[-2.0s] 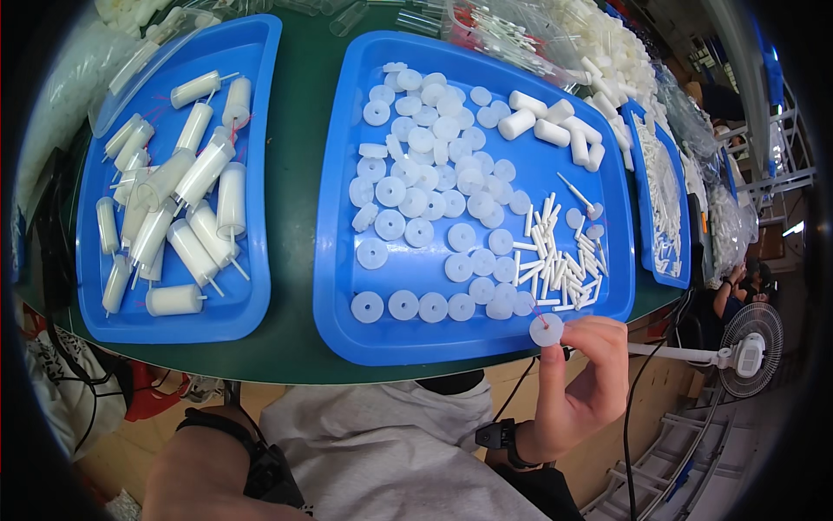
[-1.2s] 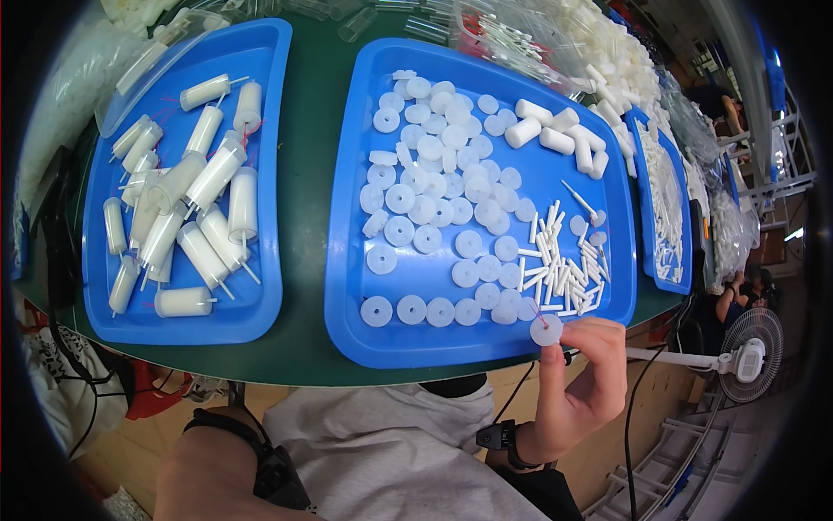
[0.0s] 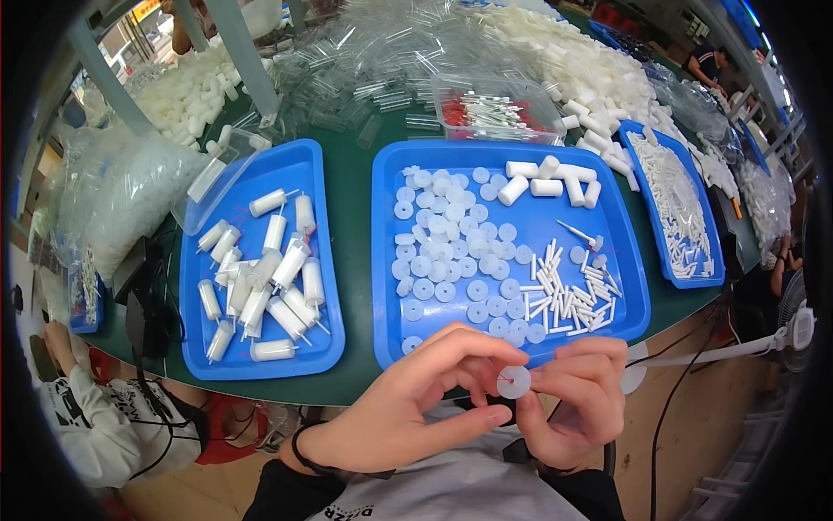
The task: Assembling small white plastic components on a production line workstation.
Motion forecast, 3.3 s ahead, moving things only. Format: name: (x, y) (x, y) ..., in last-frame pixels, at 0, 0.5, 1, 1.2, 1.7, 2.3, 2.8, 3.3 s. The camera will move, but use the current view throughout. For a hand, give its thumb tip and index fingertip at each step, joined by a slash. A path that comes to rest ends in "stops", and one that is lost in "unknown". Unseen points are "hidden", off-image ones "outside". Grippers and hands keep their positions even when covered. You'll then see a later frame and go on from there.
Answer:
translucent plastic disc with red wire and white stem: (514, 382) (500, 377) (503, 374) (501, 377) (496, 377) (519, 363) (500, 378) (477, 393)
left hand: (496, 416)/(520, 356) (476, 388)/(487, 361) (463, 387)/(471, 366) (453, 389)/(463, 368) (451, 384)/(460, 360) (443, 369)/(440, 331) (475, 392)/(486, 343) (478, 422)/(492, 376)
right hand: (519, 389)/(532, 379) (509, 385)/(520, 374) (510, 383)/(521, 372) (508, 385)/(521, 374) (507, 386)/(518, 375) (521, 376)/(537, 366) (507, 387)/(521, 376) (497, 399)/(506, 385)

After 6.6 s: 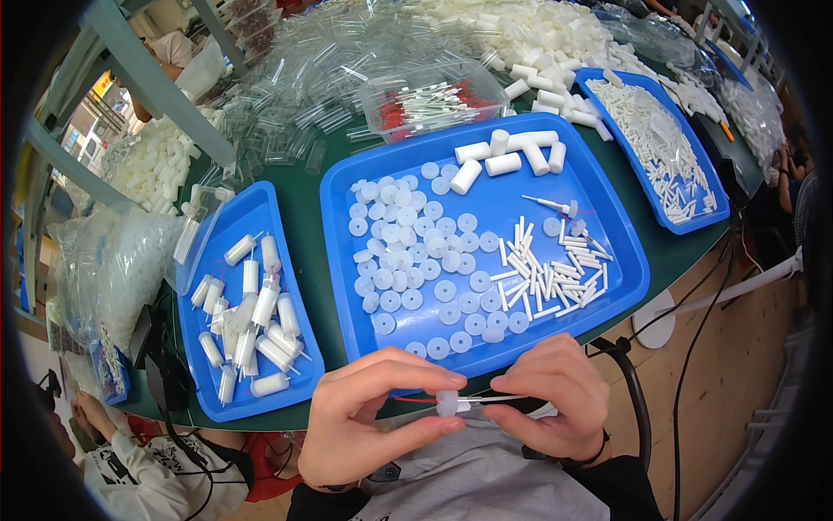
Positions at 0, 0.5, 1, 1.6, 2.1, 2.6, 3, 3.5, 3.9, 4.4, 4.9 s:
translucent plastic disc with red wire and white stem: (449, 404) (415, 386) (405, 379) (407, 378) (430, 386) (436, 389) (434, 395) (458, 383) (461, 363) (463, 380) hidden
small white tube sleeve: hidden hidden (541, 272) (500, 365) (488, 378) (473, 388) (469, 394) hidden hidden hidden hidden
right hand: (484, 405)/(498, 383) (562, 309)/(574, 294) (546, 284)/(556, 280) (501, 373)/(498, 349) (494, 381)/(491, 361) (483, 390)/(478, 372) (475, 399)/(473, 379) (486, 388)/(489, 374) (508, 363)/(505, 353) (504, 382)/(507, 373) (472, 383)/(485, 374)

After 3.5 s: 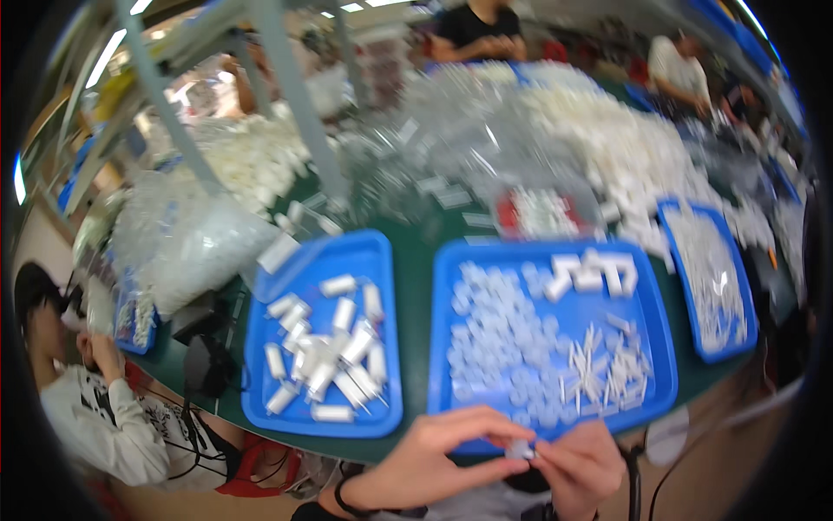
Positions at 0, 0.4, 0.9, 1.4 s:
translucent plastic disc with red wire and white stem: (519, 449) (527, 434) (528, 446) hidden
left hand: (514, 468)/(525, 434) (524, 458)/(521, 426) (511, 471)/(503, 446) (500, 480)/(475, 447)
right hand: (535, 457)/(546, 445) (555, 441)/(560, 432) (552, 454)/(558, 447) (530, 451)/(544, 444)

